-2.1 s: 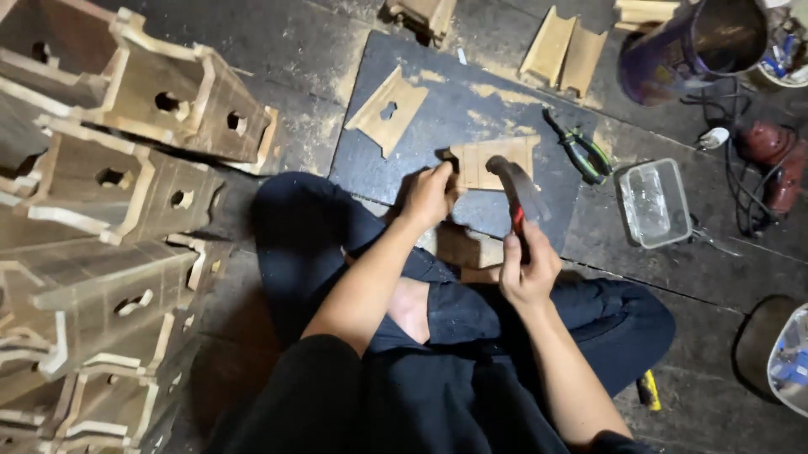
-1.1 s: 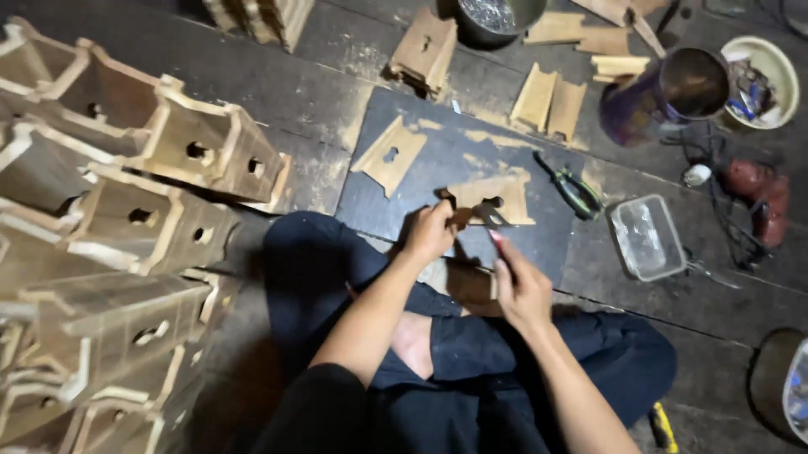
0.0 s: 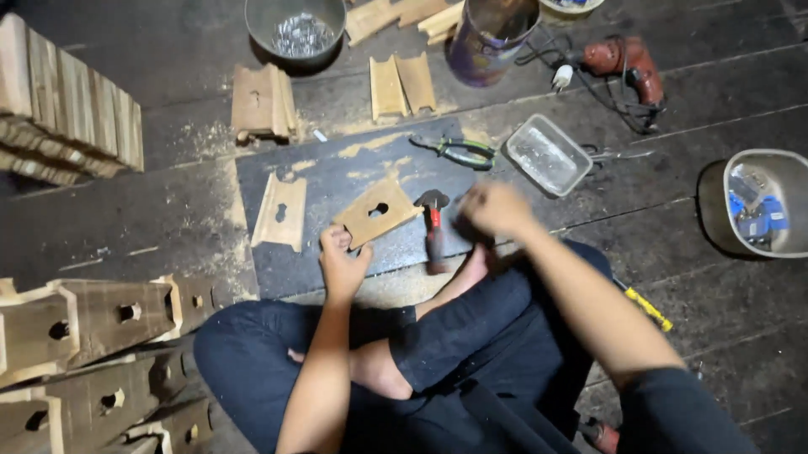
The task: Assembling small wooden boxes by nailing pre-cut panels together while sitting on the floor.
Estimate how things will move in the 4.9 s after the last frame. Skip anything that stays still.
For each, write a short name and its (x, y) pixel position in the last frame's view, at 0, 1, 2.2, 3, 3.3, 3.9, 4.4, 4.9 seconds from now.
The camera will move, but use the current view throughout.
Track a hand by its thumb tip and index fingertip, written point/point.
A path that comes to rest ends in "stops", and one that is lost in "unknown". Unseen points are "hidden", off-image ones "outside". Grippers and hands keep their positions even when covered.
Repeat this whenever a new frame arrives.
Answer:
claw hammer with red and black handle: (434, 224) (434, 224) (434, 224) (434, 224) (437, 218) (466, 193) (413, 236) (431, 232)
left hand: (371, 246)/(341, 231) (370, 236)/(330, 206) (375, 237)/(341, 203) (380, 235)/(344, 204) (393, 230)/(378, 195) (389, 230)/(361, 184) (382, 223)/(361, 186) (377, 225)/(361, 186)
right hand: (468, 201)/(469, 200) (467, 156)/(469, 127) (391, 214)/(385, 215) (428, 214)/(431, 192) (431, 247)/(451, 211) (458, 205)/(473, 188) (421, 260)/(417, 238) (430, 262)/(428, 246)

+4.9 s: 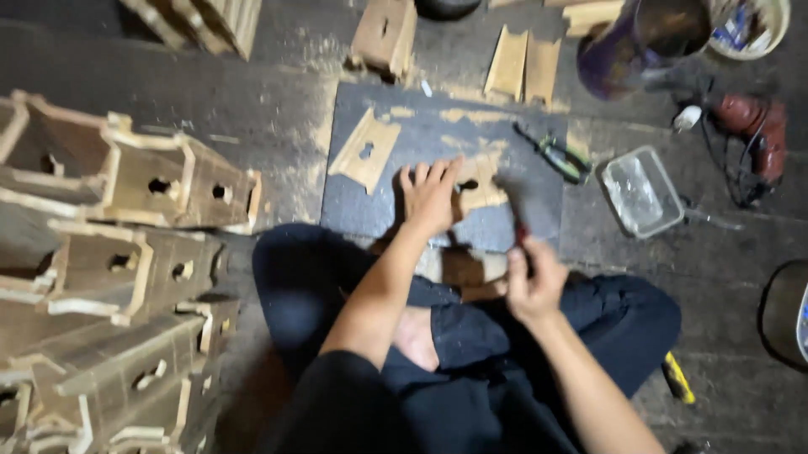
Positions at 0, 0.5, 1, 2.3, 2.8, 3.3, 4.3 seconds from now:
claw hammer with red and black handle: (521, 227) (501, 216) (492, 221) (518, 245) (550, 252) stops
partly assembled wooden box: (472, 183) (475, 181) (471, 180) (446, 188) (466, 193) (468, 205) (464, 197)
wooden panel with keyhole cutout: (366, 150) (366, 150) (366, 150) (366, 150) (366, 150) (390, 136) (461, 186)
left hand: (459, 203)/(460, 161) (460, 208)/(461, 160) (458, 215)/(456, 158) (449, 193)/(413, 192) (394, 195)/(397, 190) (388, 175)/(377, 126) (450, 219)/(466, 173)
right hand: (511, 254)/(515, 240) (502, 240)/(498, 228) (496, 243)/(494, 231) (517, 263)/(525, 239) (477, 233)/(483, 226) (509, 223)/(519, 211) (579, 217)/(575, 208)

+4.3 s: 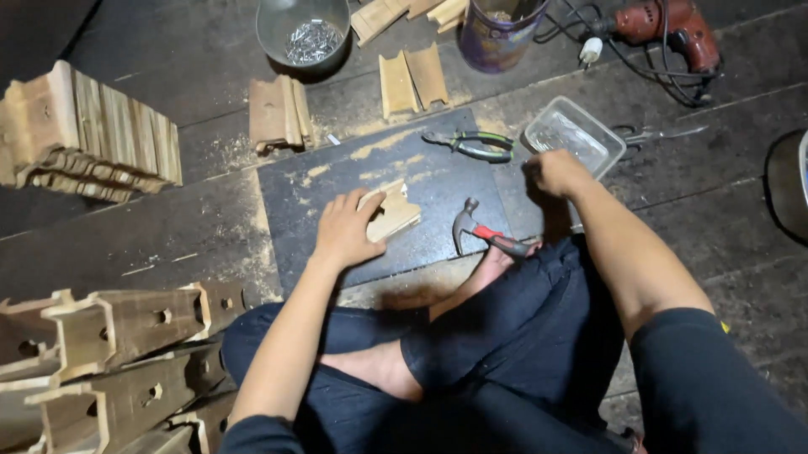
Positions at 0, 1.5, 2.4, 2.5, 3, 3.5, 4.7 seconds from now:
left hand: (384, 246)/(381, 196) (399, 236)/(398, 192) (392, 243)/(389, 197) (393, 242)/(390, 197) (392, 243)/(388, 199) (392, 242)/(388, 198) (397, 239)/(392, 197)
right hand: (535, 178)/(529, 170) (532, 171)/(541, 159) (414, 224)/(405, 214) (415, 227)/(400, 221) (408, 221)/(406, 222) (408, 223)/(407, 223) (462, 204)/(463, 183)

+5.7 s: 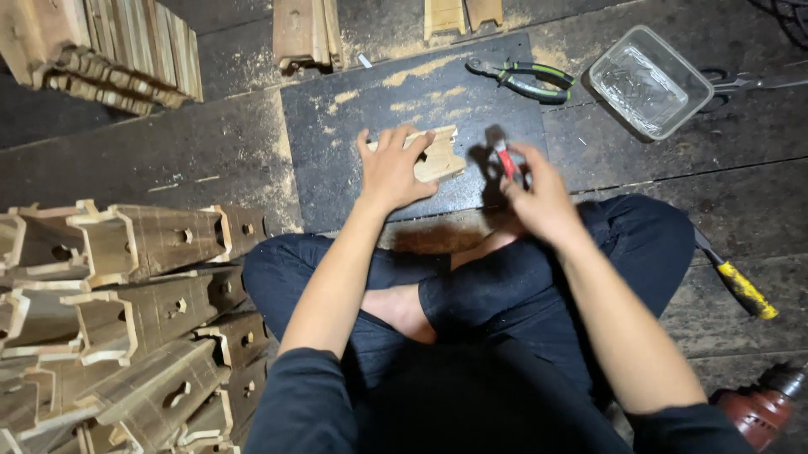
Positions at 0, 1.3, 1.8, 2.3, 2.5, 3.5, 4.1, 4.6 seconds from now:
claw hammer with red and black handle: (506, 161) (490, 178) (473, 175) (499, 173) (491, 163) (469, 189) (492, 169) (499, 179)
partly assembled wooden box: (428, 161) (427, 157) (425, 155) (428, 153) (428, 145) (434, 153) (429, 172) (408, 170)
wooden panel with keyhole cutout: (425, 155) (426, 151) (425, 148) (427, 146) (426, 138) (432, 147) (431, 165) (407, 161)
left hand: (437, 181)/(430, 140) (443, 179)/(431, 139) (442, 179)/(432, 136) (444, 175)/(432, 131) (440, 178)/(432, 130) (443, 182)/(438, 132) (428, 202)/(427, 145) (442, 184)/(391, 140)
right hand: (505, 180)/(509, 144) (478, 218)/(493, 185) (473, 212)/(478, 185) (494, 205)/(504, 190) (485, 196)/(497, 175) (478, 203)/(481, 186) (500, 200)/(497, 173) (593, 141)/(598, 140)

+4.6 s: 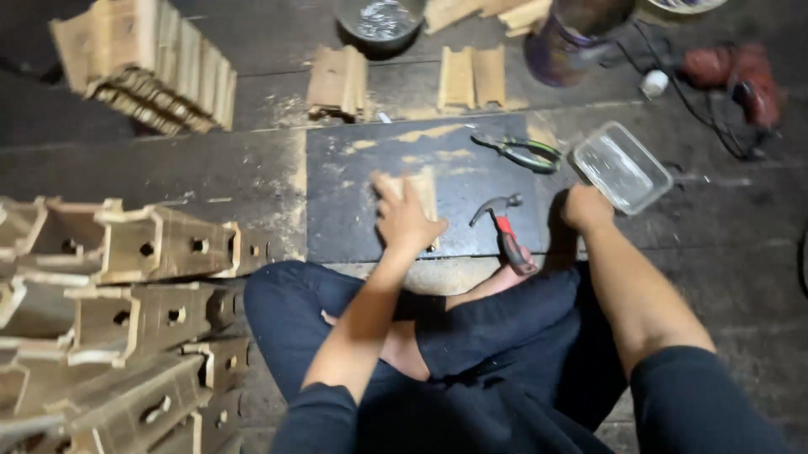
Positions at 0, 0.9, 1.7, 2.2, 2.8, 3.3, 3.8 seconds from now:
partly assembled wooden box: (418, 209) (422, 198) (423, 197) (425, 195) stops
left hand: (449, 224)/(405, 181) (406, 232)/(404, 190) (413, 237)/(400, 187) (419, 231)/(404, 188) (422, 223)/(392, 204) (414, 222)/(406, 218) (415, 225)/(401, 221)
right hand: (573, 205)/(577, 205) (576, 181)/(580, 173) (437, 184)/(436, 185) (446, 183)/(444, 185) (437, 185)/(438, 186) (445, 187)/(445, 187) (445, 191)/(444, 184)

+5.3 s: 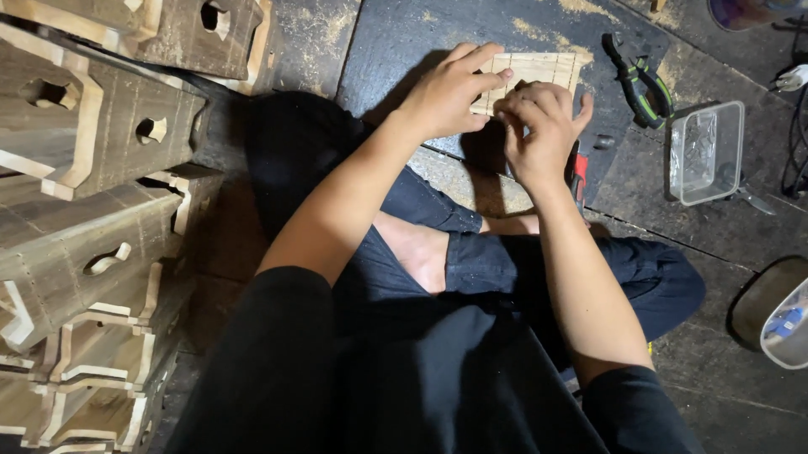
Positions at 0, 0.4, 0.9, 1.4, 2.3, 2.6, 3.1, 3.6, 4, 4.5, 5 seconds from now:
claw hammer with red and black handle: (579, 169) (579, 169) (579, 169) (602, 175) (522, 144) (523, 140) (552, 141) (539, 129) (535, 146) (527, 148) (540, 193)
partly assembled wooden box: (530, 83) (528, 85) (532, 94) (529, 94) (534, 87) (532, 81) (527, 77) (530, 66) (527, 76) (531, 77) (504, 85)
wooden panel with keyhole cutout: (530, 76) (529, 76) (533, 88) (530, 89) (535, 79) (532, 75) (527, 71) (531, 59) (527, 69) (532, 71) (506, 75)
left hand: (477, 116)/(505, 80) (469, 111)/(502, 78) (482, 118)/(510, 78) (480, 114)/(508, 79) (483, 105)/(509, 73) (474, 104)/(504, 71) (475, 99)/(496, 70) (481, 94)/(498, 60) (480, 93)/(505, 61) (489, 100)/(507, 65) (450, 91)/(501, 40)
right hand: (500, 114)/(501, 107) (500, 103)/(496, 96) (549, 149)/(562, 132) (593, 202)/(605, 192) (523, 182)/(534, 149) (518, 175)/(529, 148) (544, 175)/(560, 140) (532, 152)/(535, 126) (525, 170)/(530, 138) (520, 169)/(522, 145) (524, 214)/(529, 185)

